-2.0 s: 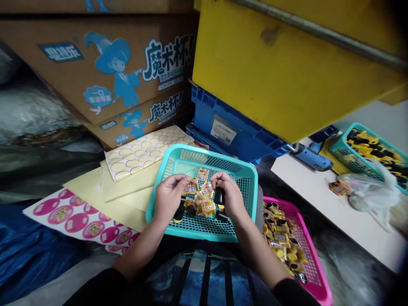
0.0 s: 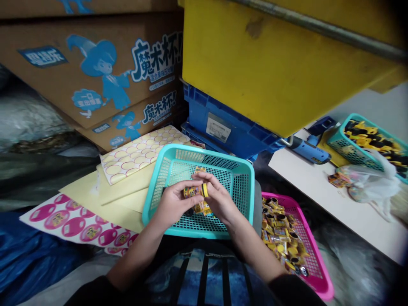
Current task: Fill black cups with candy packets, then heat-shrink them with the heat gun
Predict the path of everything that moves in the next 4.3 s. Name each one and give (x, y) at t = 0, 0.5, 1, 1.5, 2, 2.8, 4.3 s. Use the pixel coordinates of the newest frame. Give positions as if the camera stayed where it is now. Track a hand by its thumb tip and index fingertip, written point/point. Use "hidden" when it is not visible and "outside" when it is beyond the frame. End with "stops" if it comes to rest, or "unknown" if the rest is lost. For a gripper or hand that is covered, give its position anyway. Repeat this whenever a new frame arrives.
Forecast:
black cup with yellow cap: (200, 190) (207, 198) (293, 205) hidden hidden hidden hidden
yellow printed sleeve: (190, 192) (200, 198) (288, 204) hidden hidden hidden hidden
yellow printed sleeve: (200, 170) (200, 170) (200, 170) (200, 170) (200, 170) (199, 173) (218, 185)
left hand: (203, 196)/(201, 184) (213, 204)/(210, 191) (236, 198)/(226, 186) (186, 188)/(184, 183) (190, 184)/(192, 181) (203, 178)/(201, 177) (218, 188)/(212, 178)
right hand: (208, 186)/(199, 178) (216, 191)/(202, 187) (297, 206)/(289, 198) (231, 197)/(227, 195) (190, 223)/(185, 202) (211, 203)/(205, 203) (219, 188)/(222, 196)

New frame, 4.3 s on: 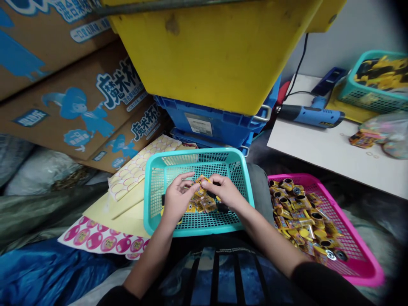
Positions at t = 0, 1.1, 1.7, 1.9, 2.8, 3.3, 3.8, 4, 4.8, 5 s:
black cup with yellow cap: (213, 190) (209, 183) (205, 193) (207, 193) hidden hidden hidden hidden hidden hidden
yellow printed sleeve: (201, 181) (198, 185) (199, 195) (200, 193) hidden hidden hidden hidden hidden hidden
black cup with yellow cap: hidden hidden hidden hidden (186, 194) (186, 194) (186, 194) (187, 194) (193, 186) (193, 177)
yellow printed sleeve: hidden hidden hidden hidden (215, 183) (200, 180) (183, 175) (165, 178) (174, 185) (173, 184)
left hand: (199, 184)/(195, 175) (203, 187)/(202, 180) (212, 198)/(208, 188) (207, 194)/(207, 187) (179, 186)/(180, 183) (181, 184)/(183, 182) (181, 178)/(176, 170) (163, 180)/(156, 173) (172, 188)/(169, 179) (166, 184)/(169, 182)
right hand: (200, 184)/(208, 191) (212, 190)/(210, 175) (211, 190)/(204, 189) (220, 188)/(207, 182) (288, 179)/(289, 174) (200, 176)/(201, 178) (182, 180)/(186, 168) (185, 191)/(179, 183) (172, 183)/(182, 187) (188, 176)/(186, 172)

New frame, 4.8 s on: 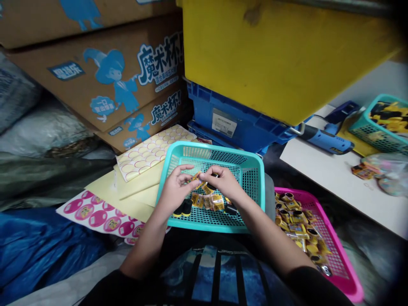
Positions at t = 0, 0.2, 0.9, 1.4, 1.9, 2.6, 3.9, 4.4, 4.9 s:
black cup with yellow cap: (211, 182) (213, 173) (215, 178) (208, 180) (210, 186) hidden hidden hidden hidden
yellow printed sleeve: (196, 177) (195, 176) (203, 181) (198, 180) (202, 186) hidden hidden hidden hidden
yellow printed sleeve: hidden hidden hidden hidden hidden (227, 182) (212, 179) (199, 173) (196, 176)
left hand: (199, 179)/(193, 169) (193, 174)/(192, 172) (205, 176)/(204, 174) (210, 182)/(207, 174) (217, 191)/(214, 180) (195, 208)/(192, 198) (208, 178)/(205, 173) (199, 170)/(194, 164) (194, 174)/(193, 172)
right hand: (199, 174)/(205, 180) (218, 170)/(213, 166) (222, 181)/(219, 170) (214, 185)/(212, 174) (220, 182)/(206, 177) (317, 203)/(314, 202) (216, 172)/(213, 170) (203, 170)/(205, 178) (211, 176)/(210, 169)

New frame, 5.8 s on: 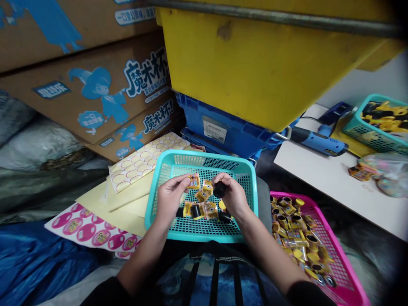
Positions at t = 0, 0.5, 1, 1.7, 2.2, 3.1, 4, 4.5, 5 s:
black cup with yellow cap: (219, 190) (213, 191) (210, 182) (206, 188) (211, 195) (231, 193) (230, 194) (226, 193) (223, 200)
yellow printed sleeve: (193, 181) (198, 181) (195, 182) (196, 191) (202, 196) (223, 197) (221, 194) (217, 195) (213, 201)
left hand: (190, 179)/(190, 176) (193, 178)/(192, 177) (190, 177)/(191, 177) (205, 195)/(204, 185) (216, 201)/(212, 190) (231, 192)/(228, 186) (222, 194)/(221, 185) (219, 199)/(217, 189) (229, 208)/(226, 192)
right hand: (220, 177)/(213, 182) (214, 178)/(211, 185) (214, 188)/(213, 177) (211, 193)/(209, 182) (217, 191)/(204, 183) (235, 185)/(221, 187) (229, 201)/(224, 184) (221, 205)/(218, 185) (229, 199)/(211, 190)

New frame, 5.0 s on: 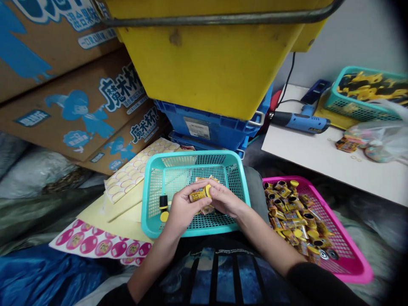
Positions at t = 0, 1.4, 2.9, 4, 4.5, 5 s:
black cup with yellow cap: (205, 192) (214, 196) (210, 207) (217, 197) (261, 183) hidden
yellow printed sleeve: (198, 195) (209, 201) (203, 208) (211, 200) (254, 184) hidden
left hand: (211, 198)/(207, 184) (203, 205)/(205, 185) (215, 212)/(217, 203) (204, 201)/(205, 195) (215, 198)/(210, 188) (185, 192)/(184, 187)
right hand: (209, 190)/(195, 185) (216, 202)/(213, 191) (215, 205)/(202, 193) (214, 209)/(210, 191) (264, 190)/(264, 179) (292, 180)/(291, 175)

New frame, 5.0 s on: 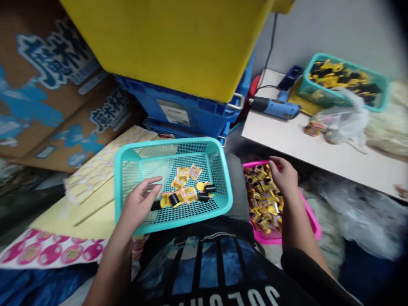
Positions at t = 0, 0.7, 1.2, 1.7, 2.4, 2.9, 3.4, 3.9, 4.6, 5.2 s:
black cup with yellow cap: hidden hidden hidden hidden (167, 175) (157, 175) (162, 178) (160, 180) (158, 178) (168, 181)
yellow printed sleeve: (194, 172) (194, 170) (160, 178) (142, 176) (138, 179) (139, 183) (145, 185) (143, 186) (144, 185) (150, 185)
left hand: (161, 185)/(160, 180) (150, 194)/(155, 189) (162, 183)/(156, 178) (146, 176)/(144, 174) (138, 179)/(143, 176) (140, 181)/(146, 177) (148, 183)/(153, 176) (154, 189)/(155, 178) (153, 186)/(154, 176) (164, 189)/(162, 177)
right hand: (266, 163)/(265, 160) (197, 170)/(197, 168) unknown

